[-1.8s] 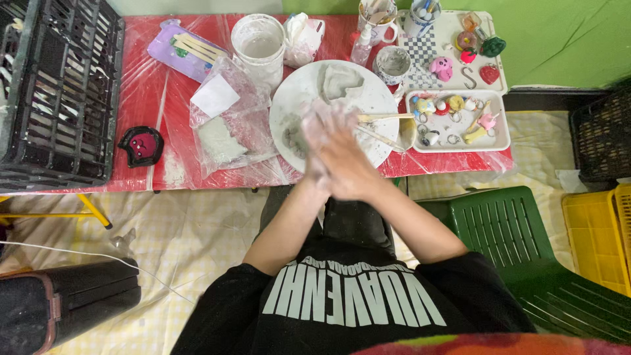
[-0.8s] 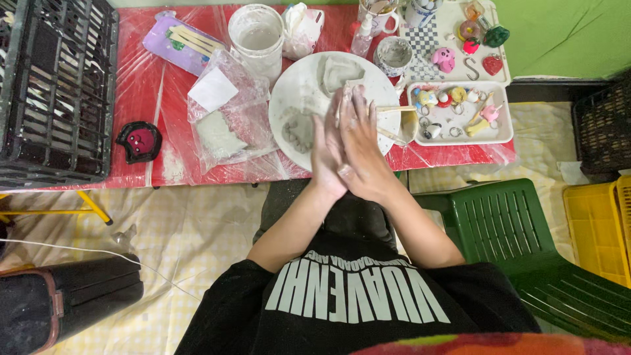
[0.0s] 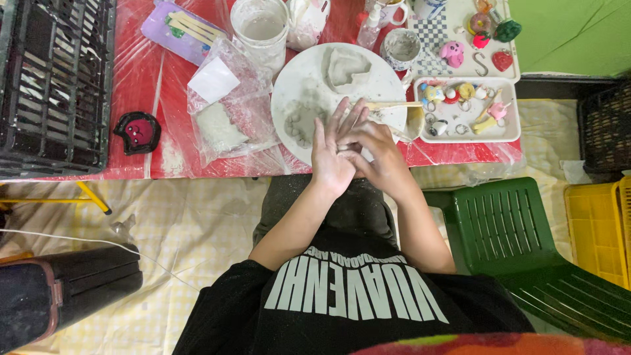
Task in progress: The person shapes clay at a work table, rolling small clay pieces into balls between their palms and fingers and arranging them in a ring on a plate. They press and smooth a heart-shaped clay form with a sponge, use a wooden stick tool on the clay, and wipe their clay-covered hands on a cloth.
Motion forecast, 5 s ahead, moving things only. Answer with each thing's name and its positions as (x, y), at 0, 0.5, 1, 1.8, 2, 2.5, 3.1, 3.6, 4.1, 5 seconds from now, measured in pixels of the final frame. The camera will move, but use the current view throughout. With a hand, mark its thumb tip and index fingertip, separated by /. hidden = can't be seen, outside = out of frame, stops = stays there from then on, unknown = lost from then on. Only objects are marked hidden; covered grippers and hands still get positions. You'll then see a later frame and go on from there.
small clay ball: (341, 147) (367, 129) (332, 105) (302, 111) (299, 110) (302, 113) (302, 113) hidden hidden hidden
beaded clay ring dish: (303, 122) (303, 122) (303, 122) (305, 127) (305, 128) (303, 126) (307, 129) (306, 132) (309, 135) (311, 136)
left hand: (314, 117)/(346, 97) (284, 108)/(289, 100) (291, 114)/(294, 103) (286, 120)/(286, 105) (285, 121)/(284, 105) (288, 120)/(286, 106) (292, 128)/(289, 113) (293, 132)/(293, 116) (294, 135)/(292, 124) (296, 139)/(292, 126)
right hand: (348, 158)/(348, 141) (367, 134)/(368, 125) (336, 113)/(332, 100) (315, 114)/(303, 109) (319, 117)/(303, 112) (326, 121)/(306, 101) (325, 137)/(332, 103) (323, 144)/(328, 121) (323, 149)/(328, 123) (326, 151)/(330, 125)

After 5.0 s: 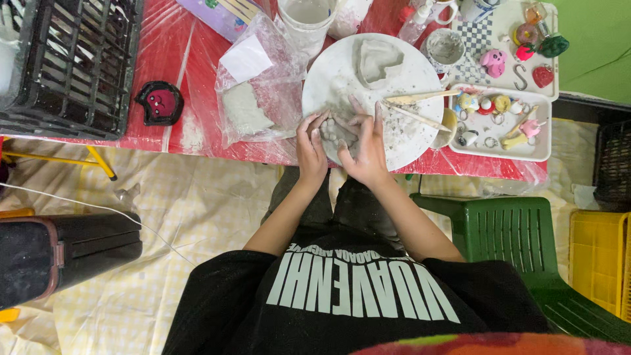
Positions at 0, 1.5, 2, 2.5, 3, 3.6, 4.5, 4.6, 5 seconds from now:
thin clay-coated stick tool: (417, 116) (417, 116) (417, 116) (417, 116) (409, 121) (400, 132) (416, 125) (414, 122) (415, 117)
beaded clay ring dish: (337, 130) (342, 127) (349, 119) (349, 122) (354, 115) (364, 98) stops
left hand: (316, 129)/(314, 115) (329, 126)/(321, 106) (330, 127)/(325, 103) (323, 121)/(323, 108) (350, 138)/(346, 114) (372, 143)/(380, 122) (367, 135)/(378, 119) (367, 134)/(376, 118) (380, 131)/(384, 110)
right hand: (346, 146)/(354, 120) (349, 142)/(357, 117) (345, 145)/(352, 123) (338, 146)/(347, 124) (418, 129)/(422, 118) (415, 146)/(415, 136) (427, 134)/(428, 125) (424, 132)/(425, 123) (429, 128)/(426, 120)

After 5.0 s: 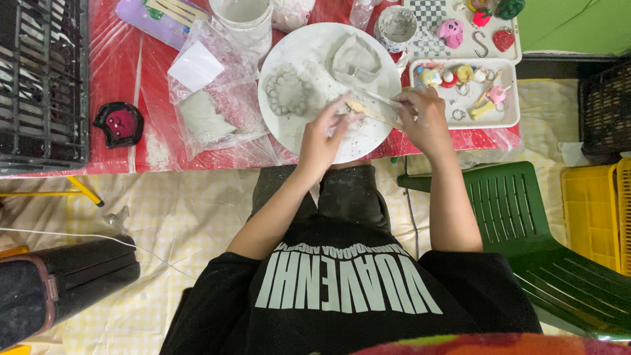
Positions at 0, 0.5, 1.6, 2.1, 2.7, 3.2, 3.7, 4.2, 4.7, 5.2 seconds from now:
flat wooden sculpting knife: (375, 114) (366, 110) (341, 71) (348, 61) (362, 39) (348, 62) (308, 102) (298, 104) (295, 104) (295, 111)
thin clay-coated stick tool: (385, 100) (385, 90) (359, 86) (359, 106) (362, 99) (372, 99) (360, 123) (346, 101) (325, 124) (323, 129)
left hand: (349, 119)/(351, 98) (375, 137)/(385, 120) (347, 52)/(341, 47) (361, 54)/(346, 59) (360, 47)/(354, 51) (359, 48)/(351, 38) (302, 99)/(300, 89) (288, 116)/(287, 108) (283, 116)/(285, 107) (275, 125)/(277, 115)
right hand: (401, 109)/(397, 101) (403, 105)/(404, 97) (376, 97)/(369, 84) (377, 116)/(370, 104) (373, 114)/(367, 99) (391, 111)/(385, 100) (379, 129)/(367, 118) (362, 119)/(354, 99) (346, 133)/(334, 117) (348, 142)/(337, 123)

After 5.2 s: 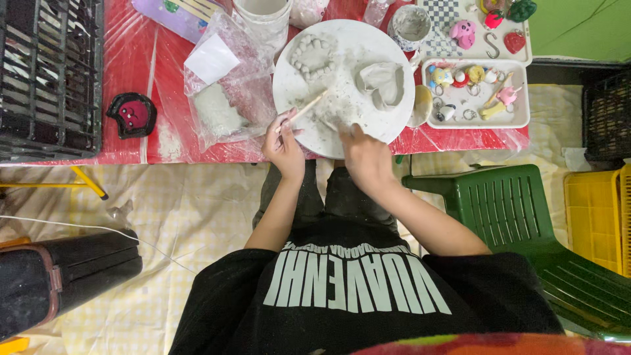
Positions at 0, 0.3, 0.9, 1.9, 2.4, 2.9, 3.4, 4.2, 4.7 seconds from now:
thin clay-coated stick tool: (332, 126) (358, 114) (358, 118) (361, 128) (360, 135) (372, 121) (382, 110) stops
left hand: (284, 122)/(286, 111) (283, 123)/(285, 114) (276, 115)/(278, 106) (301, 127)/(299, 111) (343, 134)/(342, 120) (337, 129)/(339, 114) (325, 130)/(320, 106) (332, 141)/(333, 129) (332, 133)/(333, 116)
right hand: (356, 140)/(346, 121) (370, 135)/(360, 110) (375, 130)/(363, 116) (375, 143)/(365, 128) (370, 145)/(362, 131) (380, 130)/(379, 118) (350, 142)/(345, 123) (348, 149)/(337, 128) (348, 155)/(345, 125)

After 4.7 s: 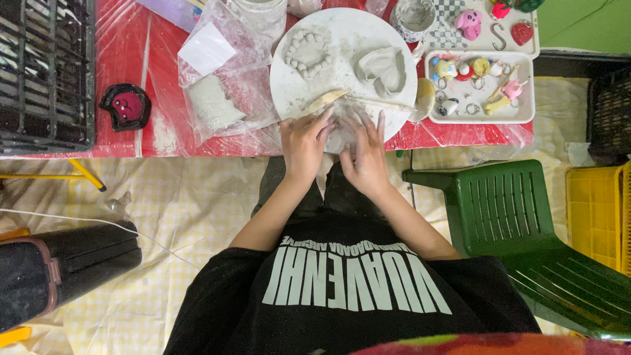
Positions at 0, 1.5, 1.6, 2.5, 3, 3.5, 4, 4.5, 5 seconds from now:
left hand: (332, 127)/(333, 109) (350, 140)/(350, 125) (350, 145)/(355, 128) (344, 137)/(352, 129) (352, 138)/(357, 119) (355, 141)/(363, 130) (352, 143)/(359, 133) (349, 146)/(365, 133) (359, 157)/(366, 125)
right hand: (347, 149)/(345, 119) (361, 135)/(348, 137) (359, 141)/(351, 139) (358, 136)/(351, 130) (360, 132)/(351, 129) (362, 145)/(356, 138) stops

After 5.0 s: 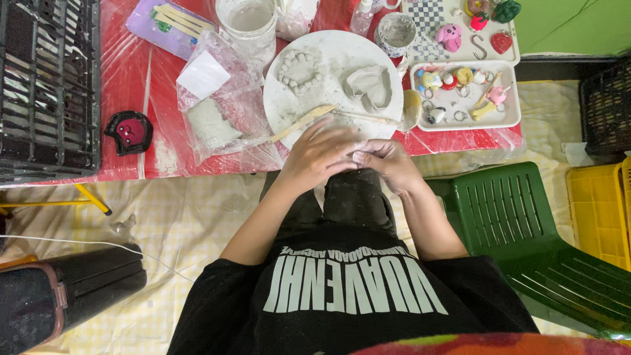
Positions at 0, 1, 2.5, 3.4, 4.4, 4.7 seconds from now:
small lump of clay scraps: (353, 153) hidden (390, 124) (369, 122) (347, 126) (345, 129)
left hand: (354, 168)/(358, 137) (303, 112)/(320, 88) (322, 131)/(325, 118) (326, 125)/(327, 107) (336, 129)/(337, 120) (338, 134)/(343, 127)
right hand: (358, 155)/(353, 149) (300, 157)/(298, 99) (395, 129)/(397, 118) (367, 128)/(368, 117) (358, 138)/(361, 122) (352, 139)/(352, 126)

